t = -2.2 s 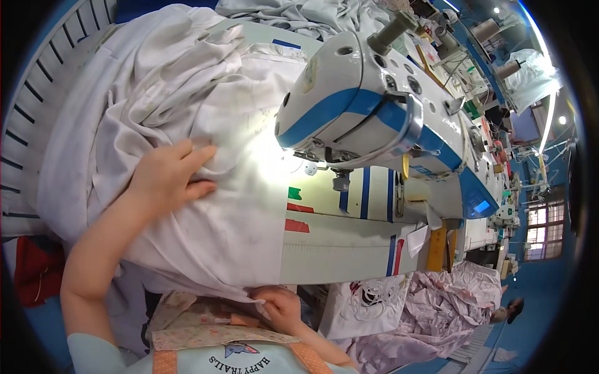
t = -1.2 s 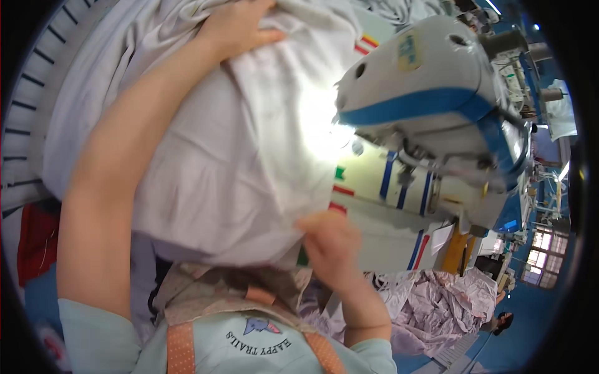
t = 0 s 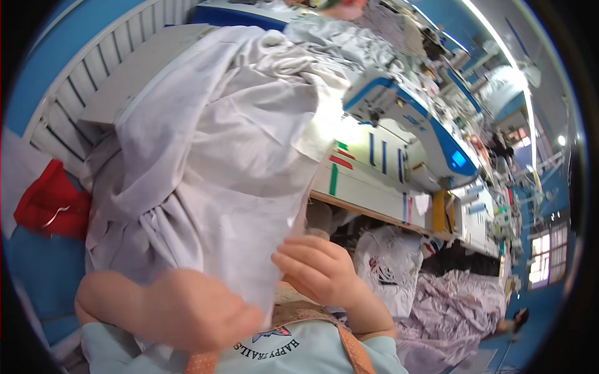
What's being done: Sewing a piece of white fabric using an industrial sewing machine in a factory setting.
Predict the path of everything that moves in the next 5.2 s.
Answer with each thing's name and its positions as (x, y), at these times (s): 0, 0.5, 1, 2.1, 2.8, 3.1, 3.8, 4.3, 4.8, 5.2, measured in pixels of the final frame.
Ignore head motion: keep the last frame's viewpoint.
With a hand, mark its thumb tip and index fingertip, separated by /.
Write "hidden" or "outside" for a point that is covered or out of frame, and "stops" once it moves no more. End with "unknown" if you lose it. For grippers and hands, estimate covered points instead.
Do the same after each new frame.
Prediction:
large white fabric: (225, 159) (276, 159) (279, 184) (251, 148) (266, 128) (269, 127) (282, 119) (291, 115) (288, 113) (260, 129)
left hand: (230, 316)/(244, 309) (315, 363)/(311, 355) outside/(304, 370) (243, 270)/(250, 250) (247, 127)/(240, 125) (259, 112)/(254, 105) (276, 86)/(273, 75) (291, 71)/(286, 63) (298, 57)/(289, 49) (255, 185)/(263, 159)
right hand: (287, 275)/(279, 251) (326, 301)/(324, 295) (328, 291)/(335, 290) (294, 272)/(289, 270) (294, 252)/(290, 246) (302, 244)/(297, 237) (312, 231)/(308, 220) (322, 209)/(320, 198) (330, 176)/(326, 166) (329, 171)/(324, 159)

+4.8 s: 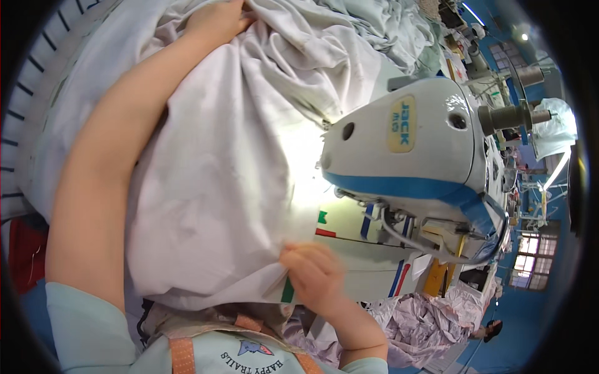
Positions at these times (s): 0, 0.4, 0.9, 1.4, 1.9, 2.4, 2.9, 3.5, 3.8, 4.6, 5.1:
large white fabric: (220, 150) (175, 188) (116, 212) (77, 320) (166, 251) (192, 175) (201, 156) (206, 171) (187, 233) (75, 281) (65, 261)
left hand: (257, 16)/(245, 3) (177, 300)/(172, 284) (133, 282)/(136, 273) (117, 373)/(115, 367) (149, 221)/(134, 215) (191, 224)/(198, 194) (196, 193)/(186, 146) (202, 216)/(205, 179) (216, 351)/(216, 349) (176, 309)/(140, 310) (121, 284)/(106, 276)
right hand: (291, 265)/(284, 259) (292, 252)/(283, 243) (206, 272)/(178, 269) (161, 365)/(131, 361) (261, 371)/(254, 369) (249, 318)/(243, 313) (252, 305)/(247, 302) (245, 321)/(243, 313) (252, 324)/(250, 319) (132, 341)/(159, 353) (107, 305)/(135, 309)

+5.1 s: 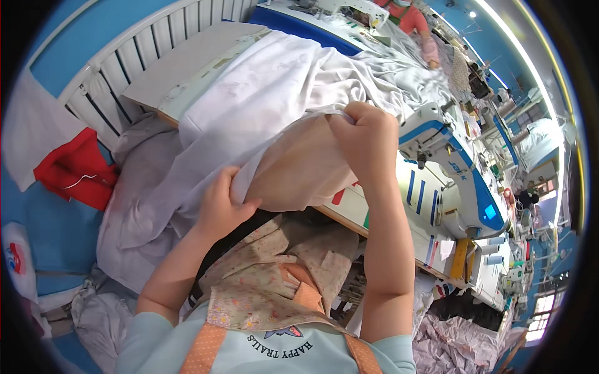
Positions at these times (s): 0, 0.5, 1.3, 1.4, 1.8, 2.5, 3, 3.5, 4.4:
large white fabric: (253, 126) (251, 128) (243, 140) (243, 140) (249, 138) (213, 162) (283, 187) (299, 155) (309, 147)
left hand: (243, 189)/(239, 175) (166, 182)/(163, 173) (185, 207)/(185, 202) (191, 210)/(188, 198) (153, 202)/(151, 196) unknown
right hand: (340, 119)/(350, 127) (372, 108)/(383, 122) (368, 115)/(382, 129) (366, 115)/(381, 130) (359, 132)/(368, 142) (266, 181)/(253, 168) (478, 165)/(470, 141) (315, 279)/(311, 275) (314, 275)/(311, 272)

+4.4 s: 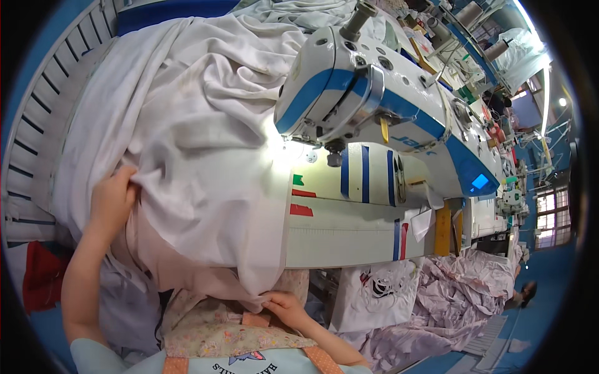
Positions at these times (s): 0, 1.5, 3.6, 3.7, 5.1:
large white fabric: (187, 168) (209, 141) (181, 175) (183, 174) (206, 144)
left hand: (132, 180)/(132, 170) (166, 78)/(167, 77) (152, 211)/(142, 201) (154, 208)/(145, 202) (186, 64)/(180, 66)
right hand: (261, 303)/(258, 300) (273, 270)/(264, 261) (266, 307)/(258, 302) (265, 306)/(258, 301) (270, 272)/(262, 268)

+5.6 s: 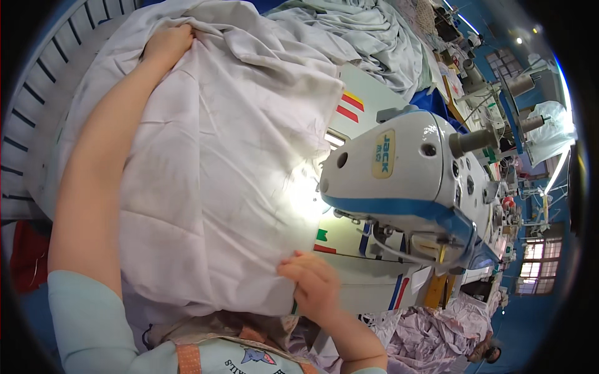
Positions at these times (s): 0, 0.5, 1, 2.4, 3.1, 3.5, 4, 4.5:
large white fabric: (215, 164) (191, 216) (186, 262) (227, 187) (218, 177) (210, 190) (208, 205) (192, 242)
left hand: (190, 33)/(186, 33) (117, 233)/(98, 191) (88, 186)/(77, 163) (162, 128)/(160, 110) (203, 68)/(203, 52) (302, 146)/(319, 126) (240, 163)/(251, 120) (199, 342)/(209, 344)
right hand: (296, 275)/(281, 272) (289, 311)/(279, 297) (271, 343)/(268, 331) (290, 319)/(282, 317) (310, 266)/(302, 264) (305, 263)/(298, 258) (296, 297)/(291, 274) (267, 348)/(269, 330)

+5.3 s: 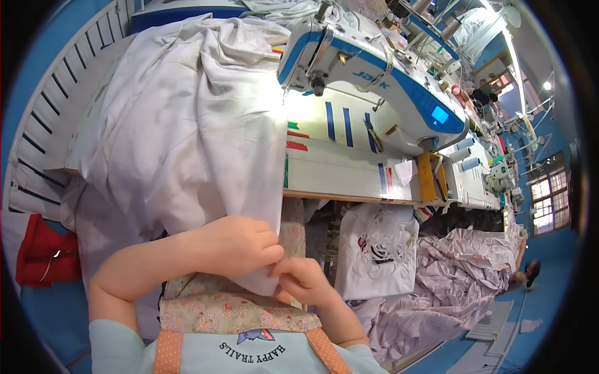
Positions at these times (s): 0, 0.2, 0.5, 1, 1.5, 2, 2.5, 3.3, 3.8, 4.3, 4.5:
large white fabric: (192, 145) (192, 133) (199, 122) (203, 114) (217, 109) (223, 98) (208, 114) (193, 132) (194, 142) (196, 142) (198, 143)
left hand: (264, 262)/(268, 256) (254, 270)/(252, 264) (285, 260)/(286, 248) (143, 151)/(135, 128) (171, 109)/(163, 108) (191, 76)/(183, 73) (142, 127)/(147, 99) (241, 252)/(247, 233) (232, 245)/(245, 235) (243, 253)/(249, 248) (252, 256)/(259, 252)
right hand: (282, 276)/(271, 274) (290, 237)/(288, 223) (290, 224)/(284, 215) (281, 240)/(270, 229) (284, 214)/(274, 202) (287, 176)/(277, 168) (291, 188)/(282, 182) (268, 234)/(270, 221) (263, 235)/(262, 231) (269, 251)/(270, 238) (275, 253)/(277, 236)

